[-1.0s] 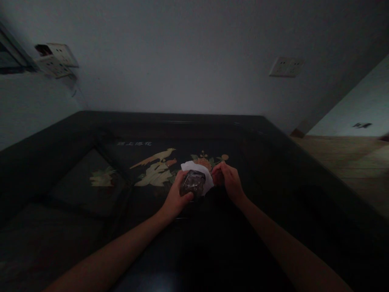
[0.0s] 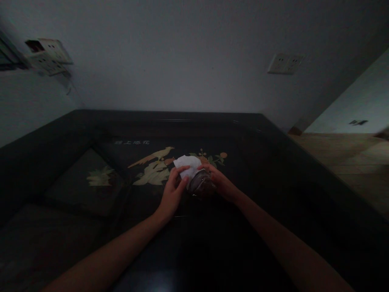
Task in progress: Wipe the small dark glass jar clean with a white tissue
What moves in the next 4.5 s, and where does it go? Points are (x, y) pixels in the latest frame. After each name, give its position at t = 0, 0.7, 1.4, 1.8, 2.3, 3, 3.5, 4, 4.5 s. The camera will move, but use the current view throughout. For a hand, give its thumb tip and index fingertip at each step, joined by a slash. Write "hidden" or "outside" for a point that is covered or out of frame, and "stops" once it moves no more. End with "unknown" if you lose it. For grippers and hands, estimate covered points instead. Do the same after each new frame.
small dark glass jar: (200, 183) (197, 172) (200, 172) (198, 174) (192, 179) (199, 178) (197, 180) (198, 178) (194, 180)
white tissue: (187, 165) (178, 171) (184, 168) (181, 170) (177, 172) (186, 174) (185, 175) (184, 174) (186, 165)
left hand: (188, 175)/(190, 168) (184, 168)/(183, 165) (177, 167)/(183, 162) (185, 173)/(185, 165) (180, 176)/(187, 174) (189, 181)/(191, 169) (186, 181)/(186, 162) (189, 183)/(188, 166) (184, 173)/(189, 163)
right hand: (209, 174)/(199, 170) (208, 168)/(196, 166) (212, 166)/(198, 168) (210, 169)/(202, 164) (203, 173)/(192, 171) (209, 169)/(196, 171) (202, 178)/(194, 170) (203, 175)/(197, 169) (195, 185)/(192, 172)

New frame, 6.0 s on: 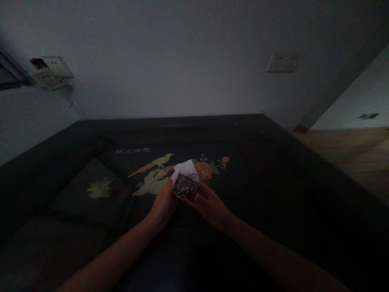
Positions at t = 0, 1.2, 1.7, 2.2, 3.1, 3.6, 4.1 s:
small dark glass jar: (185, 188) (187, 189) (197, 192) (191, 192) (199, 194) (195, 193) (186, 193)
white tissue: (185, 170) hidden (191, 190) (188, 178) (191, 192) (189, 186) (183, 172)
right hand: (195, 197)/(190, 182) (194, 200)/(190, 184) (189, 204)/(190, 186) (192, 201)/(191, 186) (188, 205)/(189, 187) (191, 201)/(191, 185) (192, 202)/(189, 185)

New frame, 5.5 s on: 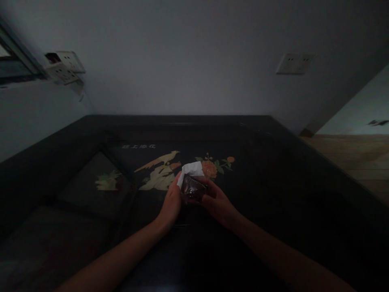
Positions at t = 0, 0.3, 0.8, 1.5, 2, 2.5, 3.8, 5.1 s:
small dark glass jar: (194, 190) (204, 189) (199, 188) (201, 190) (199, 190) (195, 191) (207, 191) (197, 192)
white tissue: (190, 170) (198, 184) (193, 178) (195, 181) (193, 178) hidden (196, 189) (190, 179)
left hand: (181, 178)/(189, 173) (194, 188)/(204, 177) (187, 178)/(196, 172) (189, 183)/(197, 175) (188, 177)/(196, 174) unknown

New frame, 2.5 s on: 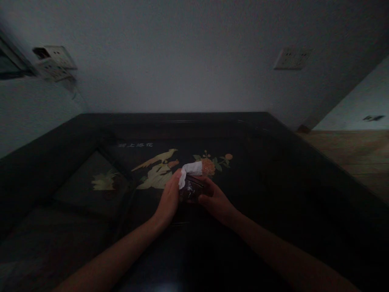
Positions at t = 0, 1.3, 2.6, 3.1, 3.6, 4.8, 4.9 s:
small dark glass jar: (192, 189) (205, 189) (194, 190) (204, 189) (192, 189) (192, 189) (196, 188)
white tissue: hidden (193, 187) (187, 177) (196, 191) hidden (186, 171) (188, 179)

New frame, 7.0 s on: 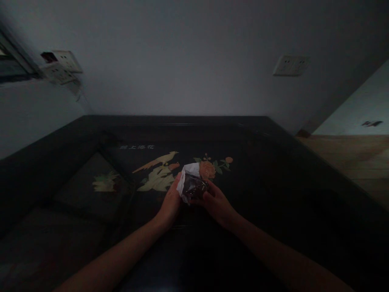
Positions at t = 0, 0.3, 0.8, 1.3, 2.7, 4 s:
small dark glass jar: (194, 188) (204, 192) (195, 191) (194, 192) stops
white tissue: (188, 173) (196, 193) (189, 178) (187, 175) hidden hidden
left hand: (182, 174)/(191, 173) (194, 189)/(203, 180) (183, 175)/(192, 174) (182, 176)/(190, 175) unknown
right hand: (203, 194)/(197, 182) (195, 202)/(197, 186) (198, 198)/(196, 183) (199, 200)/(196, 184) (197, 204)/(195, 185) (199, 204)/(195, 187)

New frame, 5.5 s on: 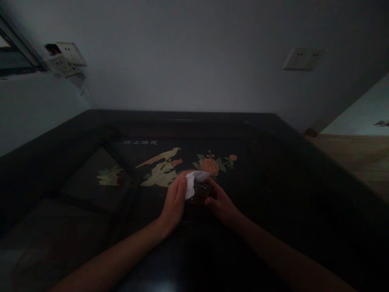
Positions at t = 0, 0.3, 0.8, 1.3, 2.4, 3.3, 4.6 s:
small dark glass jar: (200, 191) (209, 196) (197, 189) (207, 192) (192, 189) (198, 182) (196, 186)
white tissue: (193, 181) (203, 192) (192, 173) (200, 193) (188, 167) (184, 175) (187, 171)
left hand: (186, 175)/(197, 175) (199, 190)/(211, 184) (185, 172)/(192, 173) (196, 186)/(208, 185) (185, 172)/(191, 173) (179, 170)/(185, 167) (182, 167)/(189, 168)
right hand: (203, 202)/(198, 183) (197, 204)/(200, 185) (200, 200)/(200, 182) (198, 203)/(199, 183) (193, 205)/(200, 179) (203, 186)/(199, 180) (200, 195)/(193, 179)

